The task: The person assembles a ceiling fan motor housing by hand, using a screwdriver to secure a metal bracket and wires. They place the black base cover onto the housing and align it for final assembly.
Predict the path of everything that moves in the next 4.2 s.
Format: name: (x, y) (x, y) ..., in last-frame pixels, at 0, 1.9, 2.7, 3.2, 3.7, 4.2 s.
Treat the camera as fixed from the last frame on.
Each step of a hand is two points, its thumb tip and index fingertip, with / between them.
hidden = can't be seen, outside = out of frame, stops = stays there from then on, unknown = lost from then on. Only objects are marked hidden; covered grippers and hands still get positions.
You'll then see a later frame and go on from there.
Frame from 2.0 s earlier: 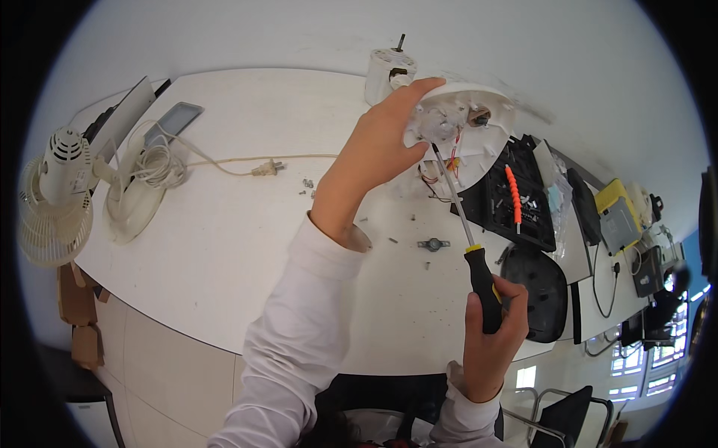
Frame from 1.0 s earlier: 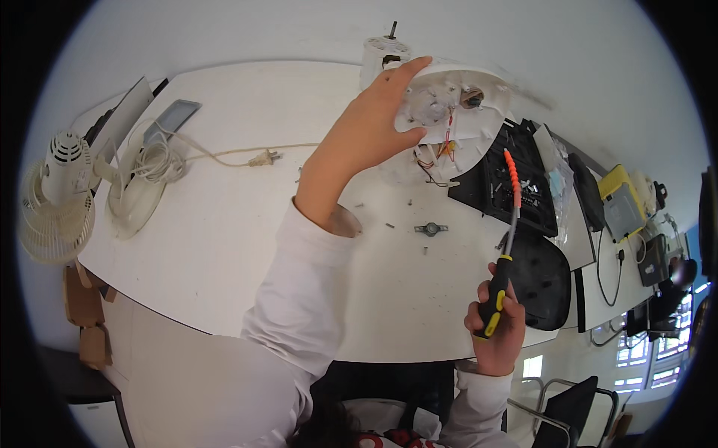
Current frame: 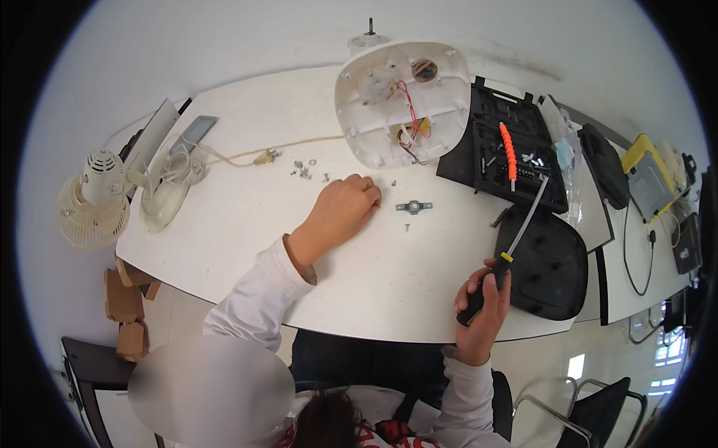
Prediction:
black and yellow screwdriver: (505, 259) (496, 256) (477, 271) (459, 324) (495, 310) (492, 323)
gray metal bracket: (414, 206) (391, 172) (393, 188) (388, 186) (381, 189) (380, 188)
left hand: (371, 207)/(373, 203) (384, 181)/(385, 170) (384, 214)/(384, 210) (373, 214)/(372, 211) (362, 219)/(363, 218) (362, 220)/(362, 217)
right hand: (490, 274)/(488, 260) (474, 276)/(479, 258) (480, 298)/(490, 268) (478, 344)/(477, 323) (507, 338)/(512, 316) (503, 349)/(508, 326)

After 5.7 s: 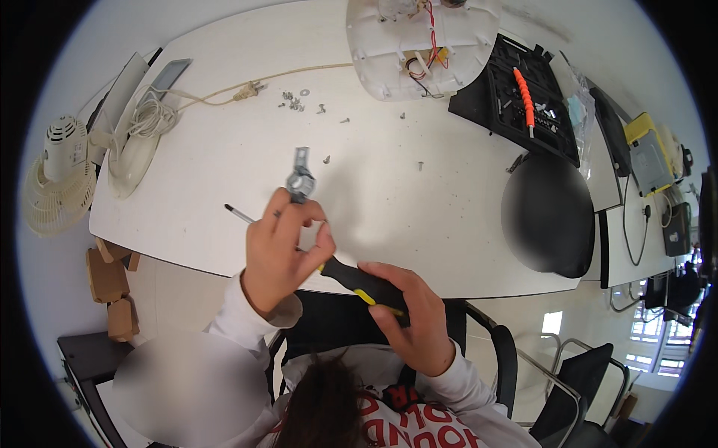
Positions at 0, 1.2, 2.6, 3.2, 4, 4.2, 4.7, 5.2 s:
black and yellow screwdriver: (325, 267) (292, 268) stops
gray metal bracket: (300, 183) (245, 188) (255, 190) (256, 192) (250, 187) (253, 189) (262, 188) (265, 188)
small silver screw: (320, 223) (273, 222) (283, 225) (283, 224) (281, 221) (282, 223) (288, 221) (290, 221)
left hand: (321, 230)/(314, 217) (277, 228)/(267, 221) (289, 231)/(278, 223) (287, 230)/(277, 223) (282, 228)/(273, 219) (284, 229)/(275, 220) (292, 227)/(283, 219) (294, 226)/(285, 218)
right hand: (365, 309)/(374, 266) (425, 248)/(466, 189) (444, 216)/(472, 170) (403, 320)/(408, 252) (386, 288)/(402, 224) (424, 241)/(457, 188) (382, 250)/(394, 193) (432, 169)/(435, 157)

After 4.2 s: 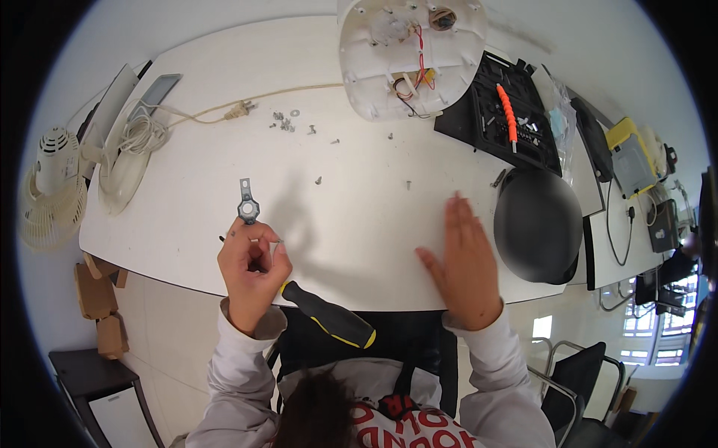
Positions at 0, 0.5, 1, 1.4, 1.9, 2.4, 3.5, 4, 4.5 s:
small silver screw: (408, 185) (408, 185) (408, 185) (374, 175) (314, 185) stops
right hand: (414, 256)/(444, 205) (373, 266)/(384, 211) (420, 187)/(422, 176) (381, 180)/(383, 175) (361, 202)/(358, 163) (376, 230)/(379, 177) (371, 252)/(368, 200) (382, 196)/(404, 156) (418, 176)/(444, 141)

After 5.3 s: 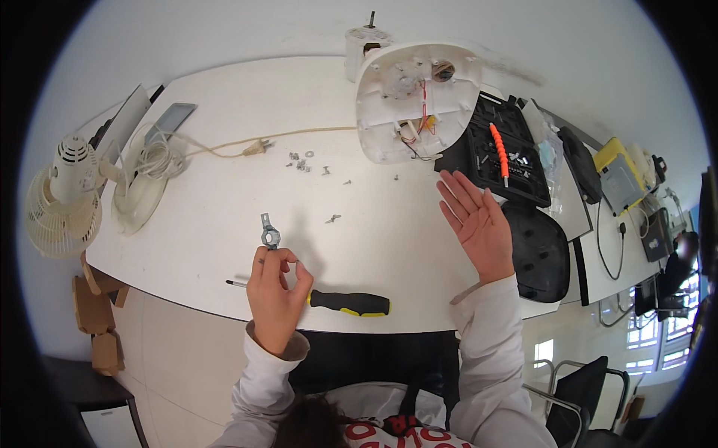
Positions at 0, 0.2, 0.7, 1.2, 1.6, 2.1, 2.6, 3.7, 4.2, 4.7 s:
gray metal bracket: (270, 236) (270, 236) (271, 231) (268, 229) (313, 229) (381, 225) (426, 145) (417, 80) stops
small silver screw: (294, 263) hidden hidden hidden hidden (388, 244) hidden (451, 79) stops
left hand: (296, 266)/(289, 263) (298, 266)/(291, 260) (295, 260)/(289, 256) (290, 256)/(287, 251) (335, 260)/(331, 255) (381, 255)/(382, 242) (432, 193)/(436, 179) (455, 130)/(434, 81) (457, 134)/(426, 79) (448, 134)/(428, 76)
right hand: (485, 187)/(453, 174) (488, 191)/(460, 170) (481, 191)/(473, 181) (480, 200)/(470, 182) (402, 245)/(394, 234) (393, 250)/(388, 244) (452, 184)/(436, 182) (457, 77)/(454, 79) stops

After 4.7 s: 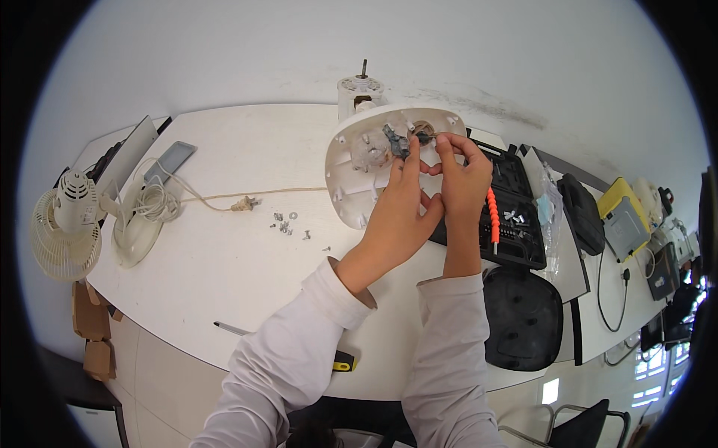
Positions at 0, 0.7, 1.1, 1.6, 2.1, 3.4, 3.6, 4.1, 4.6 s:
right hand: (439, 136)/(438, 137) (439, 138)/(437, 140) (438, 135)/(437, 139) (436, 137)/(435, 139) (440, 146)/(437, 140) (439, 149)/(440, 137) (438, 150)/(440, 133) (428, 147)/(432, 134) (431, 146)/(435, 134)

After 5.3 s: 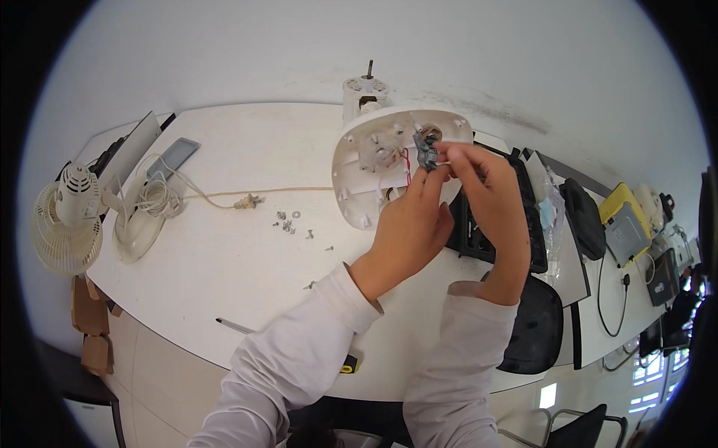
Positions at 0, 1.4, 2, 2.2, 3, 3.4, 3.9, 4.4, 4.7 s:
gray metal bracket: (426, 155) (432, 164) (437, 144) (434, 141) stops
left hand: (437, 210)/(440, 166) (439, 183)/(443, 172) (441, 192)/(432, 158) (441, 194)/(431, 156) (439, 195)/(420, 147) (438, 197)/(424, 142) (438, 197)/(424, 141) (431, 195)/(425, 141) (432, 197)/(426, 140)
right hand: (447, 156)/(441, 146) (438, 177)/(444, 161) (442, 153)/(442, 132) (438, 154)/(439, 132) (432, 154)/(439, 136) (435, 153)/(438, 136) (437, 154)/(436, 132) (440, 154)/(448, 139) (439, 153)/(446, 137)

